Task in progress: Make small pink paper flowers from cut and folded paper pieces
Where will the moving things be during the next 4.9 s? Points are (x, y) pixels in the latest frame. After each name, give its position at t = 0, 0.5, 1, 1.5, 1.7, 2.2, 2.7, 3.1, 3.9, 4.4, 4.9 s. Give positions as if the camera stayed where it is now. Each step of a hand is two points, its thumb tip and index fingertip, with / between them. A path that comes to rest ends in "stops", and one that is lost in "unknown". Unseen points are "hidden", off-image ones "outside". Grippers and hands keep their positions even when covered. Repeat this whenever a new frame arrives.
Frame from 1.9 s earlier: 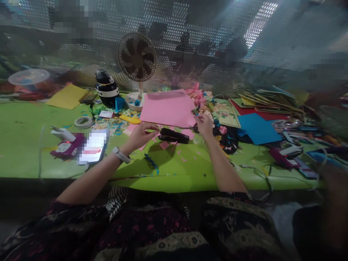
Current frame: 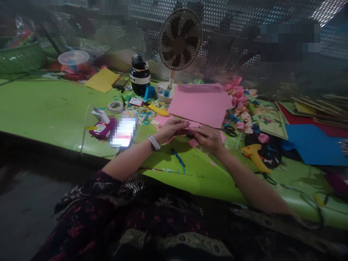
right hand: (192, 133)/(187, 131) (194, 125)/(194, 127) (197, 125)/(198, 129) (197, 125)/(197, 128) (197, 125)/(197, 129) (198, 124)/(200, 128) (195, 125)/(197, 129) (196, 126)/(196, 130) (209, 116)/(203, 124) (205, 120)/(200, 119) (198, 126)/(200, 112)

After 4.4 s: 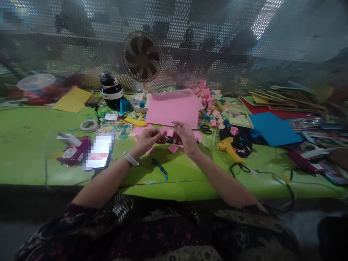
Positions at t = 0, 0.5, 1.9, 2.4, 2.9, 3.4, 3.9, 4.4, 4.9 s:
left hand: (168, 133)/(164, 137) (163, 130)/(159, 134) (165, 128)/(168, 135) (166, 130)/(165, 134) (163, 127)/(160, 132) (163, 128)/(158, 135) (165, 131)/(162, 134) (165, 132)/(164, 135) (167, 135)/(168, 135)
right hand: (174, 126)/(173, 124) (169, 132)/(170, 118) (169, 132)/(172, 118) (168, 133)/(171, 121) (167, 135)/(168, 123) (168, 138)/(162, 135) (169, 139)/(163, 137) (169, 140)/(164, 139) (168, 134)/(168, 134)

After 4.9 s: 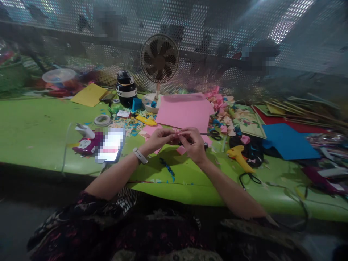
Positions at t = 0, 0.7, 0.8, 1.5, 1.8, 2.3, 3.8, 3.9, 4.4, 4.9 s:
small pink paper square: (177, 133) (178, 134) (178, 134) (179, 136) (178, 137) (176, 135) (174, 132) (174, 132) (170, 129) (168, 128)
black-handled scissors: (215, 134) (215, 134) (215, 134) (215, 134) (215, 134) (215, 134) hidden hidden (215, 130) (224, 126)
left hand: (179, 136)/(179, 137) (179, 137)/(179, 136) (179, 137)/(180, 137) (180, 139)/(179, 140) (181, 140)/(178, 144) (180, 138)/(176, 142) (175, 130)/(171, 133) (175, 130)/(171, 132) (173, 127)/(170, 131) (170, 123)/(167, 128)
right hand: (180, 135)/(179, 135) (180, 135)/(181, 134) (180, 135)/(181, 134) (181, 134)/(182, 136) (178, 136)/(181, 141) (178, 136)/(181, 142) (217, 137)/(212, 132) (216, 137)/(212, 131) (220, 136)/(216, 131) (218, 133)/(219, 131)

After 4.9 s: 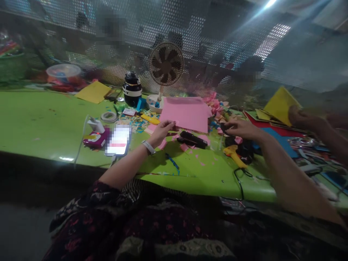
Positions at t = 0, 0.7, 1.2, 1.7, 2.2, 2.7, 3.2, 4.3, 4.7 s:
small pink paper square: (175, 126) (172, 119) (175, 120) (178, 125) (177, 124) (176, 124) (176, 125) (175, 124) (172, 123)
black-handled scissors: (222, 128) (185, 131) (183, 137) (183, 134) (183, 131) (184, 131) (184, 131) (185, 131) (199, 123)
left hand: (178, 121)/(174, 126) (172, 116)/(170, 121) (175, 119)/(172, 124) (180, 122)/(176, 127) (178, 122)/(175, 127) (177, 122)/(174, 126) (178, 123)/(175, 127) (176, 121)/(173, 126) (174, 120)/(172, 123)
right hand: (218, 132)/(219, 131) (179, 135)/(180, 140) (176, 140)/(180, 143) unknown

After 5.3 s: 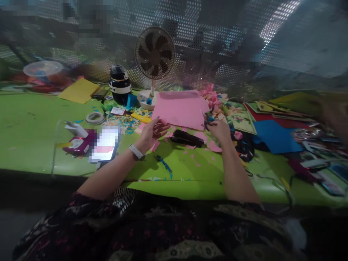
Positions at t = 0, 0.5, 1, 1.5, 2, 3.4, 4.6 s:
small pink paper square: (163, 122) (166, 124) (161, 120) (165, 123) (170, 128) (174, 131) (174, 132)
folded pink paper piece: (200, 136) (200, 136) (208, 137) (185, 128) (173, 132) (177, 133) (177, 133)
left hand: (160, 118)/(161, 122) (163, 126)/(165, 121) (161, 120)/(160, 118) (167, 122)/(163, 126) (173, 128)/(171, 127) (174, 130)/(173, 131) (175, 132)/(172, 134)
right hand: (204, 126)/(207, 128) (211, 139)/(210, 137) (210, 134)/(213, 134) (186, 128)/(189, 124) (175, 133)/(179, 132) (177, 130)/(179, 130) (177, 132)/(178, 128)

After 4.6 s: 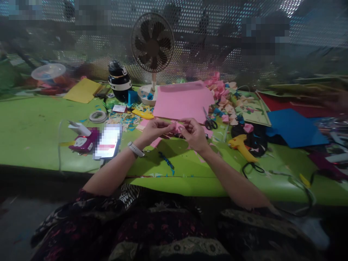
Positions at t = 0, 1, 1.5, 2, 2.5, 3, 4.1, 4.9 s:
small pink paper square: (175, 128) (171, 136) (174, 131) (174, 132) (173, 131) stops
folded pink paper piece: (178, 128) (174, 137) (176, 133) stops
left hand: (175, 127)/(173, 129) (171, 136)/(167, 136) (174, 132)/(173, 132) (177, 131)/(174, 132) stops
right hand: (178, 127)/(179, 122) (185, 123)/(186, 118) (186, 122)/(185, 121) (181, 116)/(180, 114) (169, 121)/(168, 118) (168, 119)/(169, 111) stops

